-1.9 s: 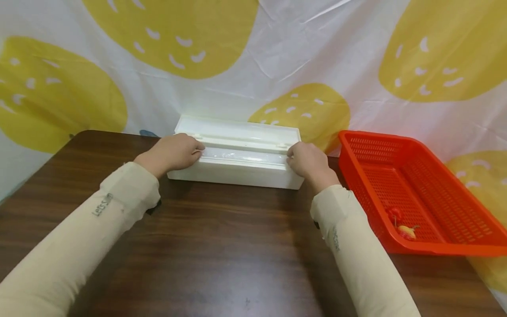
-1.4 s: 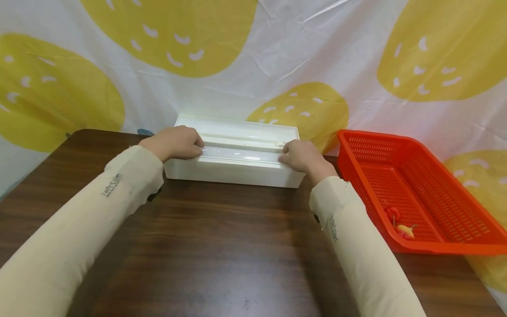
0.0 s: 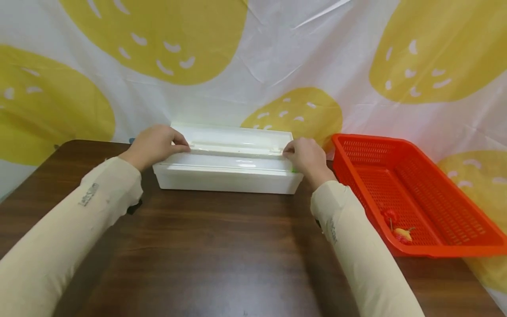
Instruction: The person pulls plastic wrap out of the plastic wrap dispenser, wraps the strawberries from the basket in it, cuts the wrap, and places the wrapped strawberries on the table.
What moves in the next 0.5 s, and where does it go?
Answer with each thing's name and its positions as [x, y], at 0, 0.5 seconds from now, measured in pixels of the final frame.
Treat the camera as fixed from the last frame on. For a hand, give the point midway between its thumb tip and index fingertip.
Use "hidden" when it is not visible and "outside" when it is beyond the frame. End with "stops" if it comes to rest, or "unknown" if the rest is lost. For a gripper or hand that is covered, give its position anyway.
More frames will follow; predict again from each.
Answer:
left hand: [191, 151] [187, 140]
right hand: [278, 154] [280, 144]

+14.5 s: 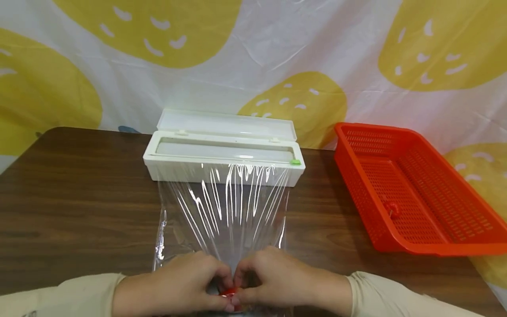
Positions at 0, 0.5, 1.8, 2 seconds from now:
left hand: [232, 291] [229, 285] [235, 278] unknown
right hand: [233, 285] [240, 281] [278, 277] unknown

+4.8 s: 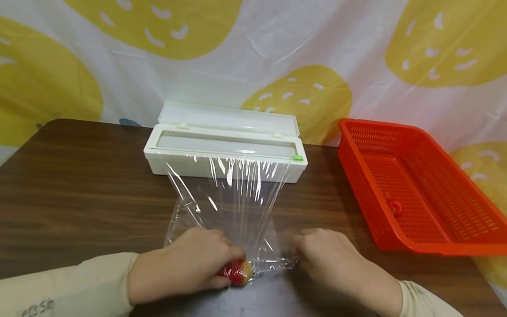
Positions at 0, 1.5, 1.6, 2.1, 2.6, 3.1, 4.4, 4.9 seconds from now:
clear plastic wrap sheet: [233, 217] [233, 202] [232, 203] [233, 200] [233, 196] [233, 192] [235, 184] [236, 183]
red and yellow strawberry: [237, 272] [239, 251] [239, 249] [234, 249] [237, 240] [237, 235] [241, 215] [239, 211]
left hand: [230, 265] [233, 243] [233, 242] [230, 236] [233, 234] [233, 229] [238, 208] [235, 206]
right hand: [291, 249] [240, 241] [240, 238] [238, 237] [241, 231] [239, 231] [242, 205] [242, 207]

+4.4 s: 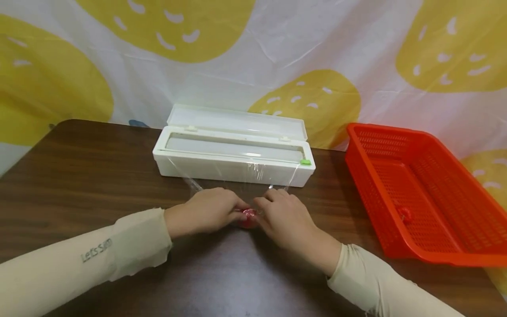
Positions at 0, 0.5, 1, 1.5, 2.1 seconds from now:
red and yellow strawberry: [248, 217] [246, 214] [246, 207] [248, 200] hidden
left hand: [245, 211] [242, 208] [243, 202] [242, 196] unknown

